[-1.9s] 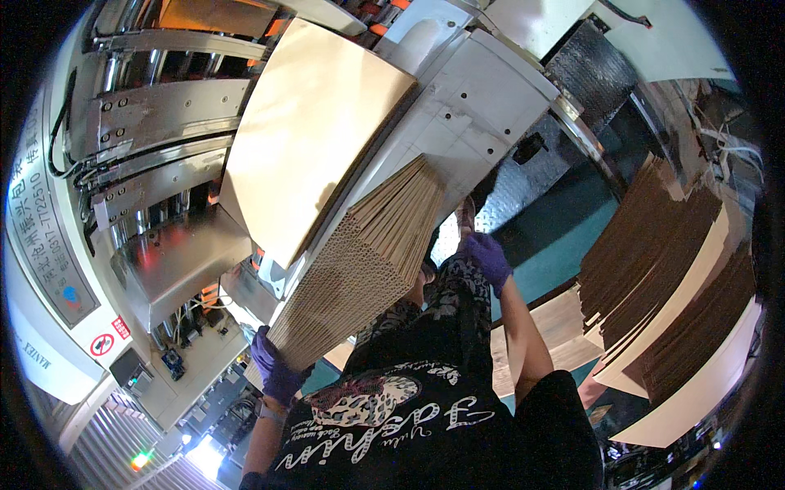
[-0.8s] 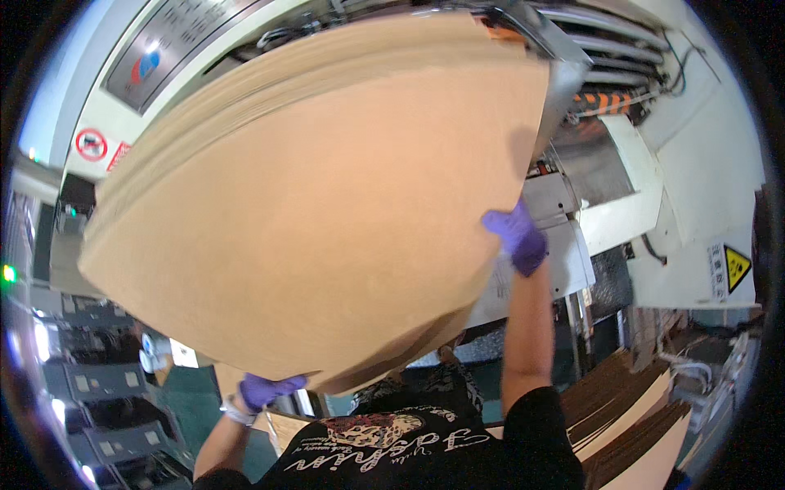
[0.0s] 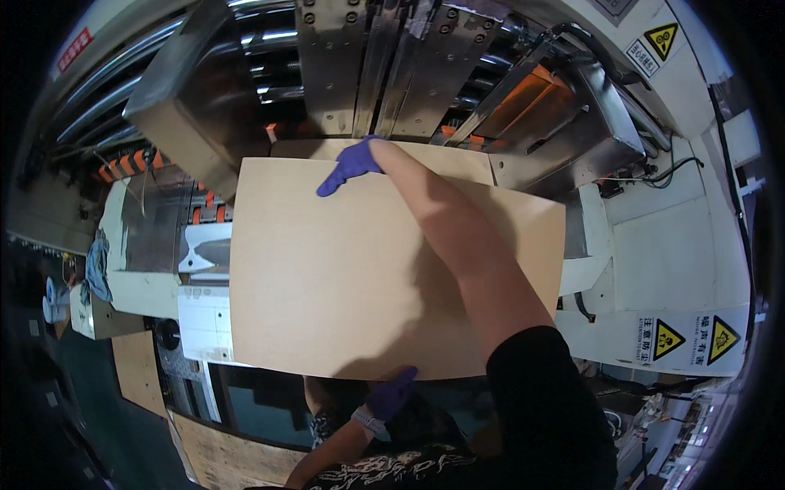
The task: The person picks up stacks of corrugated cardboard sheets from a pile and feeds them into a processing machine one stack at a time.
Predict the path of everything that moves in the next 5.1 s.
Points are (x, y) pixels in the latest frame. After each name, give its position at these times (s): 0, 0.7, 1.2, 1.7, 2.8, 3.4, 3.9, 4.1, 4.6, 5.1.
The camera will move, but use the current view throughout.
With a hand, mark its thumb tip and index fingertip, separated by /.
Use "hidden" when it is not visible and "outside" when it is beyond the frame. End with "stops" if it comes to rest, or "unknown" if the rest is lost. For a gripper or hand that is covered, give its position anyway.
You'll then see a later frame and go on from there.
stack of brown corrugated cardboard sheets: (386, 269) (389, 226) (390, 202) (394, 215) (397, 206) (388, 215) (394, 226) (402, 214) stops
left hand: (413, 383)/(415, 370) (385, 298)/(393, 294) (318, 256)/(334, 252) (307, 304)/(315, 293) (256, 263)/(283, 266) (259, 279)/(262, 277) (277, 280)/(277, 281) (269, 300)/(269, 292) (291, 420)/(295, 411) (312, 407)/(317, 397)
right hand: (323, 199)/(341, 183) (435, 327)/(423, 325) (445, 259)/(429, 259) (433, 295)/(430, 291) (495, 269)/(474, 251) (460, 279)/(454, 273) (449, 277)/(445, 275) (482, 339)/(483, 334) (469, 350)/(477, 346) (473, 345)/(484, 343)

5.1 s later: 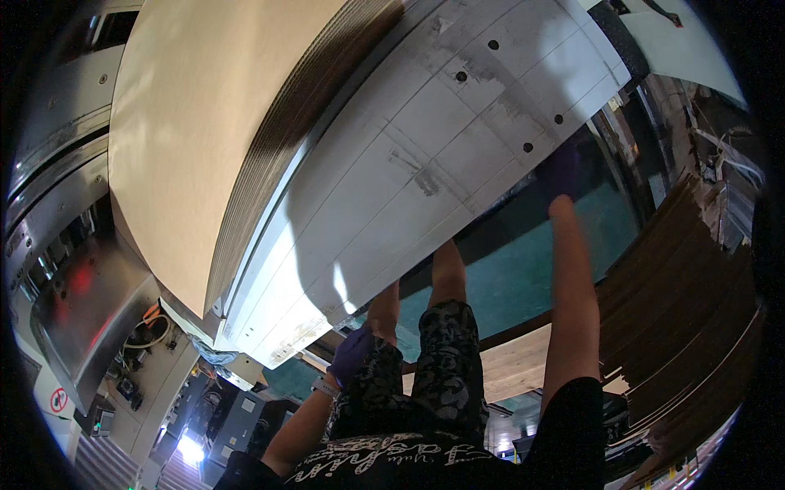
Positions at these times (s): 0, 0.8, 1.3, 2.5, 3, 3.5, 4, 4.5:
stack of brown corrugated cardboard sheets: (704, 433) (704, 433) (704, 433) hidden (651, 489) hidden hidden hidden
left hand: (372, 351)/(374, 334) (342, 325)/(343, 319) (343, 308)/(349, 292) (683, 411)/(703, 380) (652, 483)/(660, 478) (676, 467)/(690, 458) unknown
right hand: (537, 137)/(554, 123) (468, 307)/(464, 307) (609, 426)/(612, 415) (657, 433)/(662, 421) (607, 467)/(621, 450) outside unknown

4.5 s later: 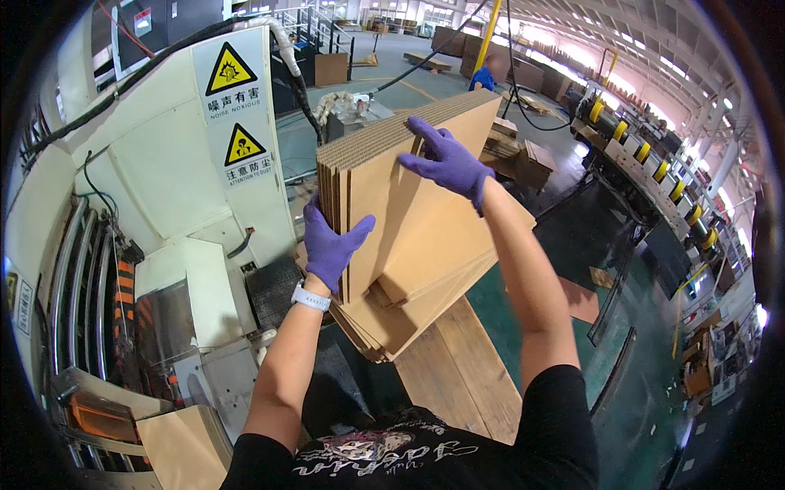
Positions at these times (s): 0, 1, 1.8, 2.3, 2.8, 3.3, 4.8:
stack of brown corrugated cardboard sheets: (392, 178) (289, 475) outside outside outside outside outside
left hand: (369, 221)/(328, 194) outside outside outside outside outside outside
right hand: (406, 159)/(417, 121) (282, 460)/(201, 442) outside outside stops

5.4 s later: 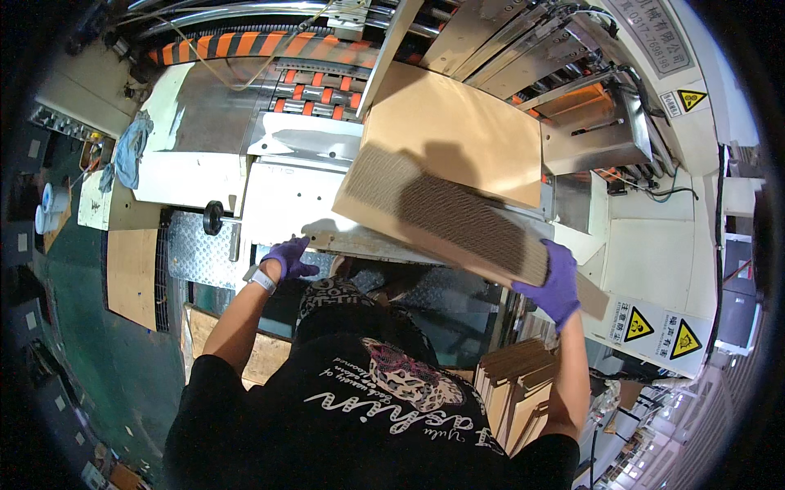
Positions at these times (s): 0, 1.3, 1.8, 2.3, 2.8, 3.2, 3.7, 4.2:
stack of brown corrugated cardboard sheets: (451, 227) (494, 253) (480, 249) (497, 250) (499, 255) (501, 253) (423, 236) (398, 219)
left hand: (320, 271)/(310, 237) (467, 261)/(491, 221) (456, 261)/(493, 218) (478, 272)/(507, 223) (470, 270)/(503, 221) (471, 273)/(486, 223) (395, 253)/(392, 194) (333, 236)/(300, 167)
right hand: (520, 286)/(546, 242) (417, 267)/(410, 261) (480, 283)/(477, 277) (518, 256)/(524, 242) (535, 246)/(528, 232) (589, 262)/(601, 231) (492, 267)/(506, 221) (507, 266)/(523, 219)

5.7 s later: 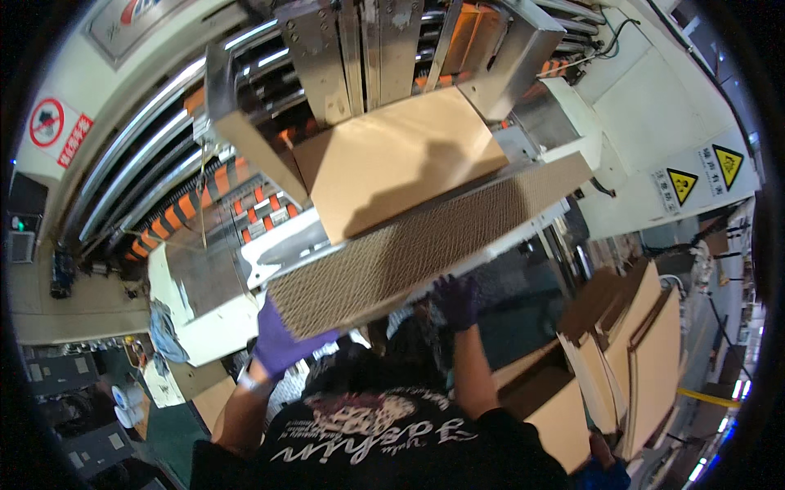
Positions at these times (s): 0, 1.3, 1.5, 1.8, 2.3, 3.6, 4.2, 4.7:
stack of brown corrugated cardboard sheets: (423, 251) (397, 152) (401, 152) (402, 153) (405, 146) (430, 162) stops
stack of brown corrugated cardboard sheets: (554, 423) (554, 423) (554, 423) (554, 423) (554, 423) (554, 423) (544, 420) (533, 439)
left hand: (333, 334)/(313, 298) (315, 303)/(311, 296) (326, 291)/(323, 281) (336, 252)/(354, 258) (327, 229)/(343, 226) (460, 292)/(459, 296) (534, 354)/(537, 341) (511, 373)/(511, 362)
right hand: (468, 282)/(444, 275) (417, 186)/(413, 202) (417, 190)/(419, 209) (459, 183)/(445, 190) (473, 169)/(464, 170) (510, 430)/(510, 446) (471, 439)/(465, 429) (462, 471)/(461, 462)

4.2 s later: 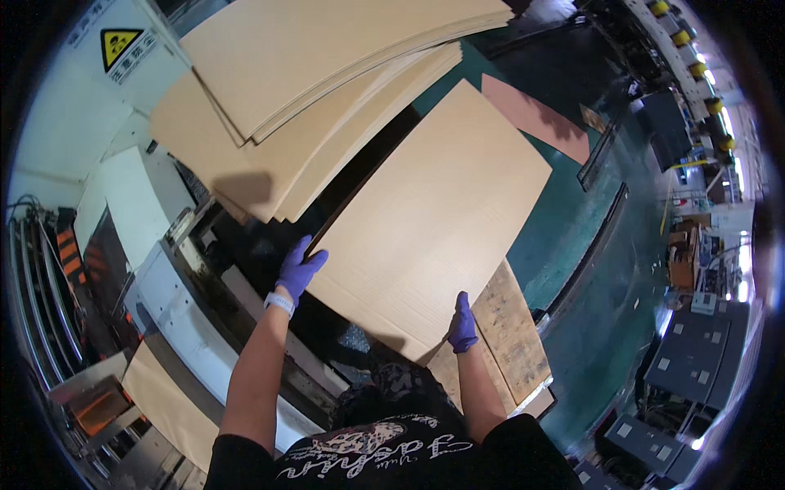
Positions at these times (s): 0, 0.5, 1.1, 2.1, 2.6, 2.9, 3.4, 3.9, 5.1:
stack of brown corrugated cardboard sheets: (429, 220) (455, 311) (411, 427) (302, 468) outside outside outside (270, 477) (279, 486)
left hand: (328, 254)/(314, 239) (351, 310)/(342, 294) (293, 366)/(302, 347) (386, 382)/(301, 355) (340, 485)/(280, 474) outside outside outside outside
right hand: (465, 294)/(454, 290) (504, 331)/(494, 319) (386, 345)/(436, 284) (442, 285)/(376, 237) (426, 331)/(353, 312) outside (223, 445)/(203, 462) (208, 426)/(188, 449) (214, 426)/(193, 453)

